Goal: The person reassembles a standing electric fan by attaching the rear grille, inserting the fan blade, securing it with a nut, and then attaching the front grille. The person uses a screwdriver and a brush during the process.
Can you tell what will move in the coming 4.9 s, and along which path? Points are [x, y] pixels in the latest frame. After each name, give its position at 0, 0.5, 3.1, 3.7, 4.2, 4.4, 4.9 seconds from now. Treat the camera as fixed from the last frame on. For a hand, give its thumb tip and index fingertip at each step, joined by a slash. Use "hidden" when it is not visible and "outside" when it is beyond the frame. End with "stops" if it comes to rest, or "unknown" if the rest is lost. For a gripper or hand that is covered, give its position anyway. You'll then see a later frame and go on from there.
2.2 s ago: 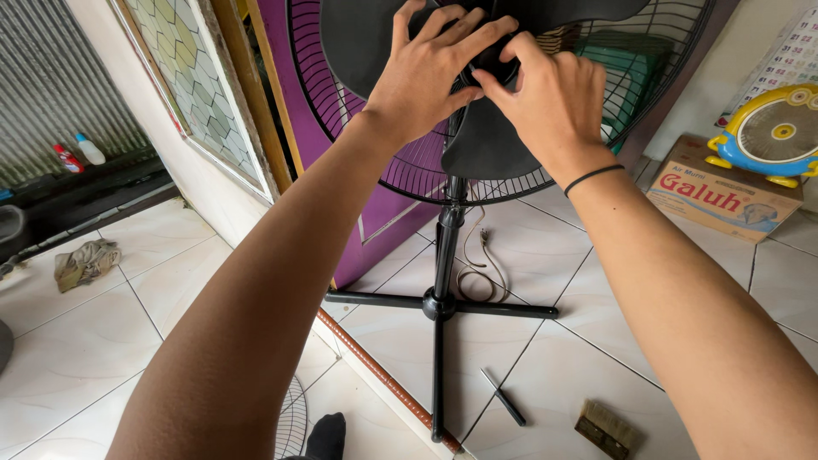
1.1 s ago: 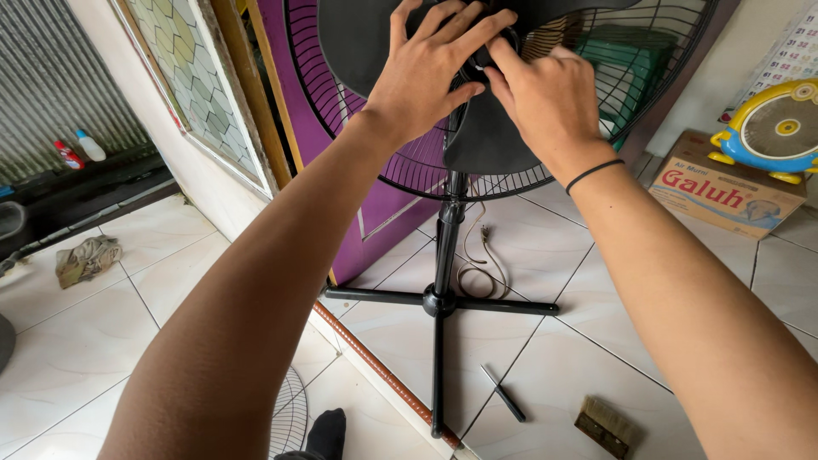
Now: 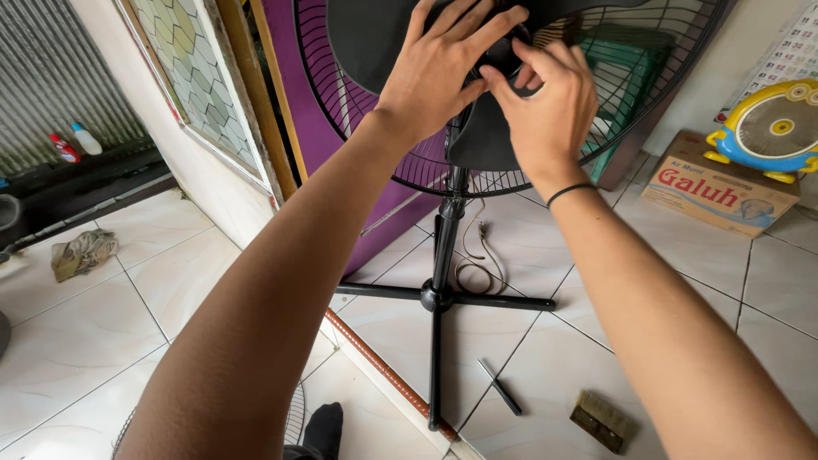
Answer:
black three-bladed fan propeller: [492, 57] [486, 58] [500, 74] [487, 67] [488, 47] [489, 58] [482, 71]
wide pale-bristled brush: [602, 420] [602, 420] hidden [548, 79] [482, 122] [481, 123] [460, 151]
left hand: [485, 80]/[517, 7] [481, 79]/[516, 7] [487, 75]/[458, 68] [460, 108]/[475, 16] [458, 115]/[446, 47] [448, 85]/[473, 9] unknown
right hand: [487, 74]/[511, 48] [490, 64]/[511, 55] [551, 382]/[562, 374] [552, 101]/[587, 76] [495, 118]/[519, 86] [500, 116]/[524, 96] [482, 157]/[503, 136]

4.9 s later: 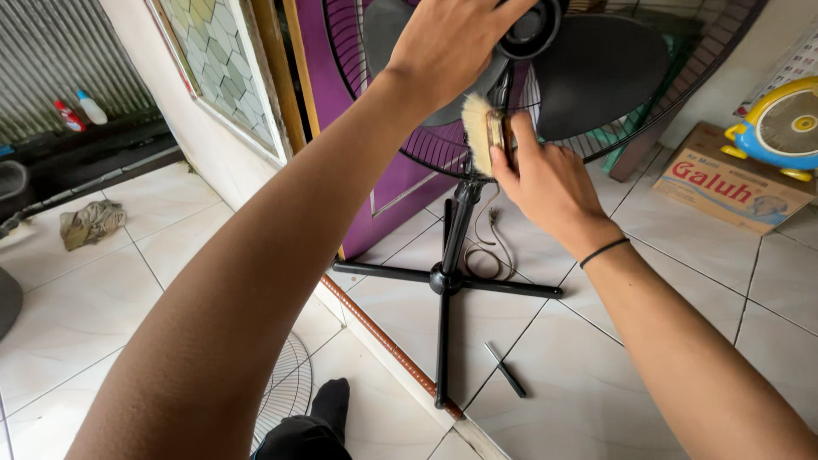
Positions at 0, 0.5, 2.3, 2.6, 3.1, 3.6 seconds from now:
black three-bladed fan propeller: [511, 50] [502, 61] [518, 46] [510, 37] [516, 34] [522, 32]
wide pale-bristled brush: [487, 133] [502, 167] [544, 88] [541, 73] [541, 60] [518, 104]
right hand: [505, 141]/[528, 120] [513, 156]/[527, 143] [543, 94]/[551, 80] [526, 99]/[533, 89] [532, 73]/[537, 66] [534, 93]/[539, 86]

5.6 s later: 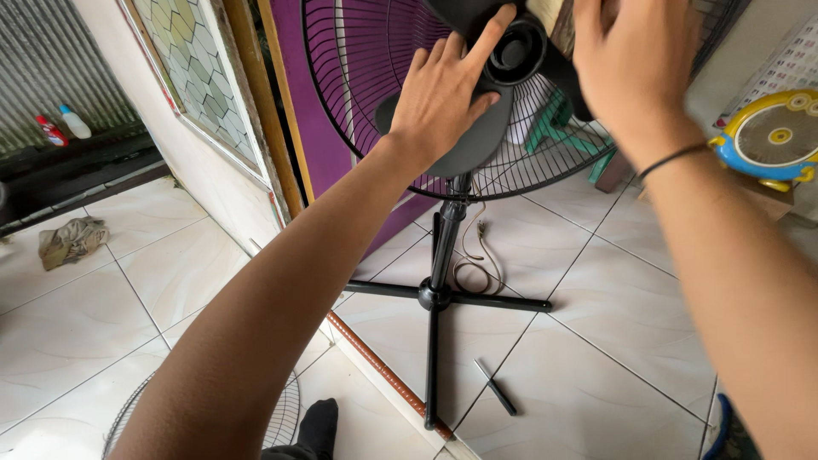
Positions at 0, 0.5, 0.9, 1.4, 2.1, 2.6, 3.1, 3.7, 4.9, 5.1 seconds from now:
black three-bladed fan propeller: [506, 59] [510, 54] [504, 97] [494, 48] stops
wide pale-bristled brush: hidden [566, 83] [538, 211] [599, 390] [595, 440] stops
Miyako wire front grille: [268, 422] [268, 422] [268, 422] [268, 422] [268, 422] [268, 422] [268, 422] [173, 411] [169, 371] [172, 353]
left hand: [490, 97]/[505, 9] [483, 88]/[493, 8] [468, 110]/[468, 52] [438, 242]/[438, 189] [366, 265]/[355, 211] [223, 297]/[187, 249] [132, 389]/[98, 354] outside [145, 415]/[98, 415] [160, 388]/[93, 371]

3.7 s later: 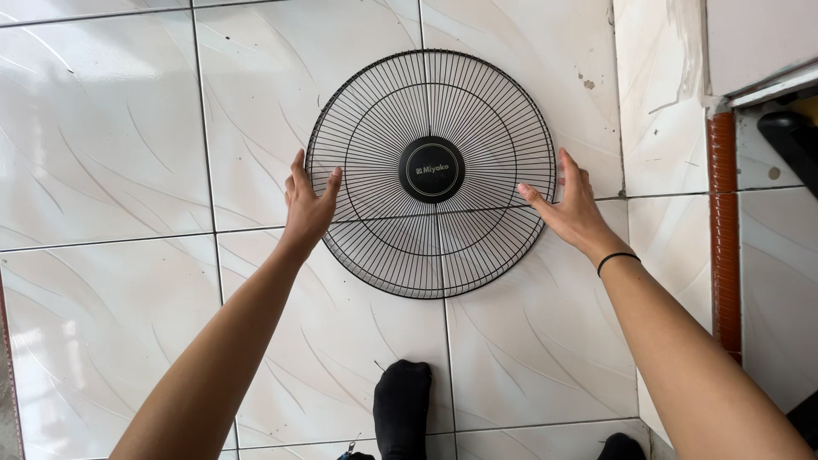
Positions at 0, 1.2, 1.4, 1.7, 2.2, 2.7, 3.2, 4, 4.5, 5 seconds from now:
Miyako wire front grille: [431, 171] [568, 206] [808, 330] hidden hidden hidden hidden hidden hidden hidden
left hand: [342, 168]/[299, 148] [403, 156]/[337, 95] [494, 182]/[410, 53] outside unknown
right hand: [518, 190]/[562, 149] [591, 223]/[702, 156] [697, 271]/outside outside unknown

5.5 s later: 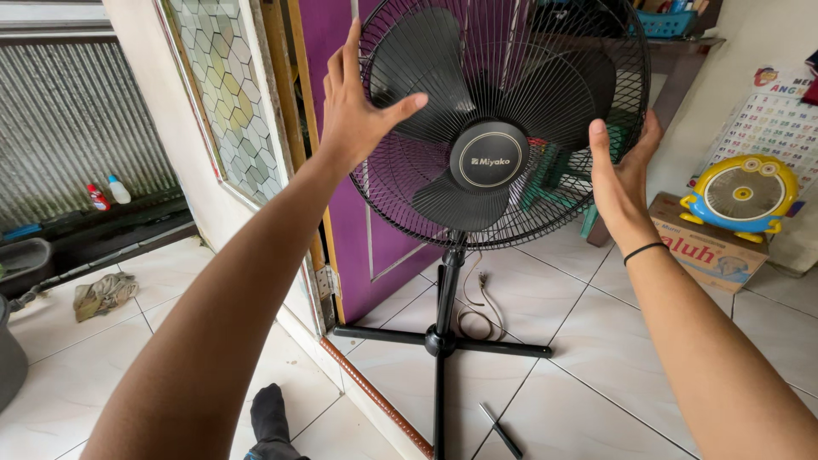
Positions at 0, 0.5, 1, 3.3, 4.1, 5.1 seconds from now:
left hand: [427, 107]/[356, 22] [450, 82]/outside [452, 84]/outside unknown
right hand: [587, 128]/[653, 102] [650, 58]/[647, 71] [638, 14]/[607, 50] [663, 106]/[652, 103] [632, 172]/[627, 167] [610, 167]/[584, 155]

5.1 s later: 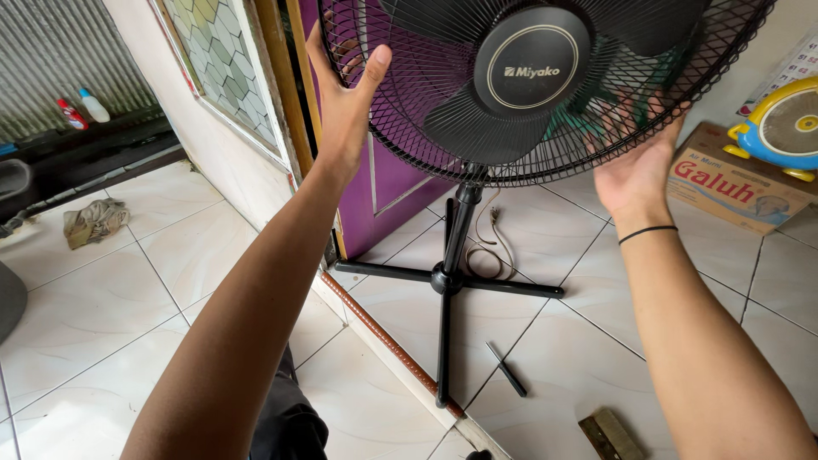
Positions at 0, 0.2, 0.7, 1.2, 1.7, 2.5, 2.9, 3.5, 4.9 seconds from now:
Miyako wire front grille: [532, 63] [533, 61] [541, 60] [536, 60] [530, 75] [539, 95] [537, 109] [538, 94] [515, 115]
black-handled screwdriver: [507, 371] [507, 371] [507, 371] [507, 371] [507, 371] [503, 351] [507, 347] [488, 202] [514, 176]
left hand: [384, 61]/[325, 20] [383, 58]/[323, 22] [383, 59]/[324, 18] [378, 55]/[324, 17] [389, 68]/[325, 41] [428, 134]/[390, 123] [427, 133]/[387, 119] [439, 134]/[407, 119] [438, 142]/[405, 121]
right hand: [683, 106]/[647, 90] [681, 106]/[634, 86] [722, 96]/[680, 70] [696, 111]/[665, 88] [678, 104]/[662, 86] [510, 375]/[513, 358] [509, 361]/[517, 352] [514, 210]/[505, 202] [529, 191]/[526, 178]

